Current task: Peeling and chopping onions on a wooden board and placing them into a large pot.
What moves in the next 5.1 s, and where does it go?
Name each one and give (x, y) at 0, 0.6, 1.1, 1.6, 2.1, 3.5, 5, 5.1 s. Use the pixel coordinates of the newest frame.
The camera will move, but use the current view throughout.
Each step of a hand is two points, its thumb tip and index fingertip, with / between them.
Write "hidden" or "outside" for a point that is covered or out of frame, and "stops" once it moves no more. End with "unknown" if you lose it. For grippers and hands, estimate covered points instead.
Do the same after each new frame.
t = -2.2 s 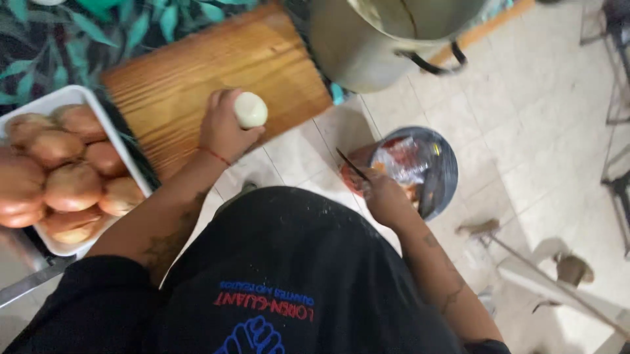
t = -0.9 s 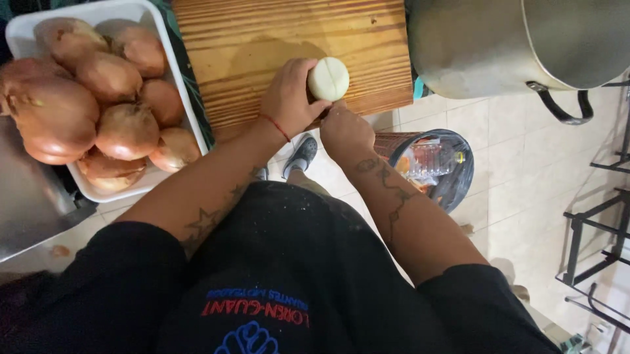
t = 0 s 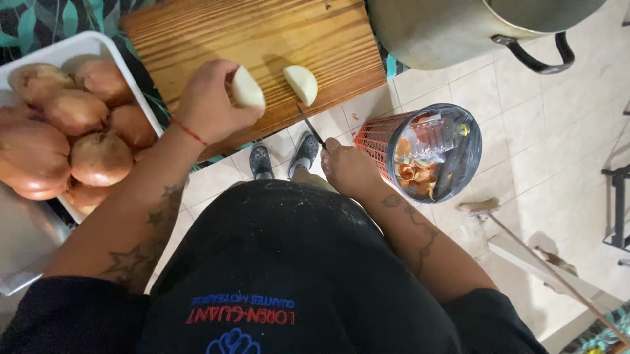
small black-handled knife: (313, 130) (286, 128) hidden hidden hidden (293, 113) (303, 117) (305, 112)
peeled onion half: (246, 90) (275, 112) (273, 115) (272, 109) (274, 107) (272, 111) (259, 122) (259, 124)
left hand: (261, 113)/(243, 81) (262, 121)/(284, 97) (262, 122)/(283, 96) (280, 118)/(275, 111) (286, 122)/(277, 109) (255, 131)/(281, 93) (278, 98)/(277, 85) (274, 97)/(280, 94)
right hand: (323, 156)/(331, 155) (290, 151)/(299, 146) (288, 145)/(294, 140) (292, 138)/(295, 134) (296, 134)/(300, 135) (299, 131)/(307, 126) (310, 141)/(318, 148) (313, 141)/(322, 148)

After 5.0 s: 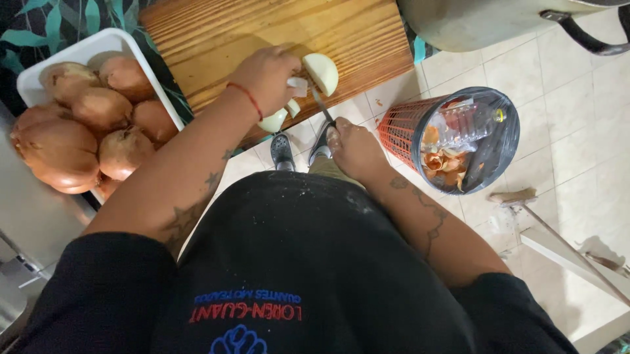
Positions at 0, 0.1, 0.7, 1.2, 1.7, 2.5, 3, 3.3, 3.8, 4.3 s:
small black-handled knife: (323, 106) (325, 101) (318, 126) (314, 122) (310, 113) (311, 118) (322, 112) (306, 102) (306, 105) (300, 100)
peeled onion half: (278, 113) (277, 114) (274, 114) (278, 114) (281, 115) (282, 119) (291, 94) stops
left hand: (297, 87)/(296, 74) (293, 86)/(299, 82) (265, 132)/(292, 96) (273, 136)/(284, 99) (272, 130)/(306, 82) (273, 129)/(295, 106) (301, 109)/(285, 78) (300, 112)/(280, 79) stops
right hand: (330, 132)/(339, 139) (334, 131)/(343, 139) (327, 149)/(336, 155) (326, 145)/(331, 146) (315, 124)/(327, 126) (322, 133)/(331, 132) (334, 137)/(337, 131) (319, 130)/(323, 125) (317, 130)/(319, 123) (308, 129)/(317, 123)

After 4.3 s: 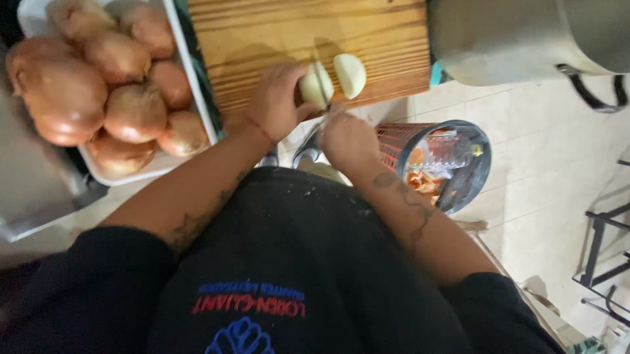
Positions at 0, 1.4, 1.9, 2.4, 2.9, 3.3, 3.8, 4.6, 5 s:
small black-handled knife: (324, 95) (379, 136) (453, 151) (499, 139) (498, 138) (405, 123) (343, 109) (345, 98) (346, 92)
peeled onion half: (315, 85) (322, 84) (332, 38) outside outside hidden hidden hidden hidden
peeled onion half: (350, 75) (350, 75) (350, 75) (352, 75) (354, 76) (327, 83) (338, 88) (342, 80) (337, 88)
left hand: (321, 109)/(311, 69) (337, 119)/(322, 61) (383, 64)/(360, 19) outside (373, 94)/(377, 62) (350, 111)/(338, 64) (328, 99)/(350, 71) (346, 84)/(346, 72) (346, 80)/(343, 71)
right hand: (327, 125)/(335, 121) (381, 163)/(386, 165) (451, 176)/(449, 170) (504, 167)/(497, 155) (502, 160)/(492, 154) (419, 141)/(423, 142) (348, 119)/(357, 124) (359, 112)/(362, 114) (359, 107)/(363, 102)

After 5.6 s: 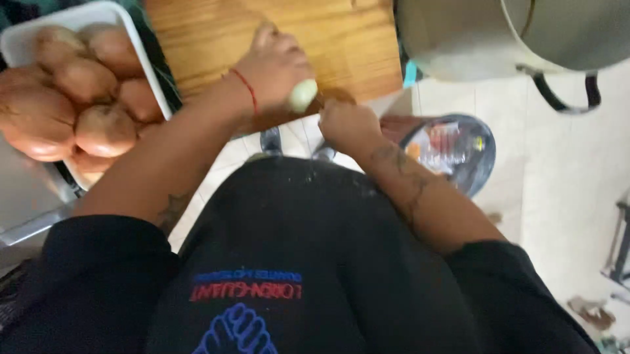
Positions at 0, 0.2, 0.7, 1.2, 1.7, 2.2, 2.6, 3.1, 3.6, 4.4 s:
small black-handled knife: (321, 102) (321, 101) (322, 99) (322, 97) (322, 100) (351, 120) (324, 92) (317, 99) (320, 84) (307, 111)
left hand: (298, 92)/(301, 87) (304, 95)/(304, 88) (300, 83)/(303, 83) (290, 102)/(304, 82) (283, 94)/(315, 92) (289, 125)/(305, 86) (312, 115)/(292, 73) (315, 113)/(293, 74) (312, 109)/(293, 68) (302, 115)/(286, 84)
right hand: (325, 117)/(332, 118) (328, 120)/(335, 121) (329, 115)/(337, 116) (328, 116)/(332, 121) (324, 115)/(333, 124) (359, 137)/(367, 136) (328, 124)/(339, 126) (324, 124)/(332, 127) (315, 128)/(326, 131) (309, 129)/(318, 130)

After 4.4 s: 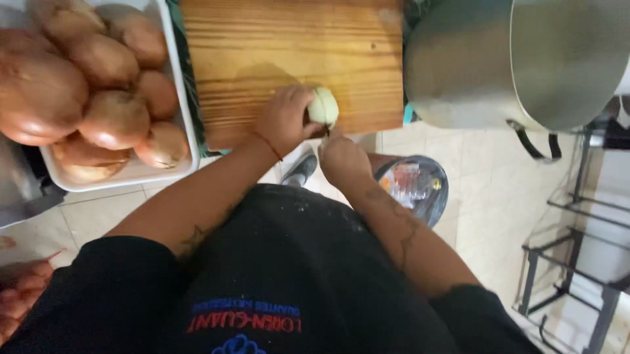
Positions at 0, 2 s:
small black-handled knife: (327, 126) (437, 179)
right hand: (326, 142)/(333, 145) (437, 199)/(433, 194)

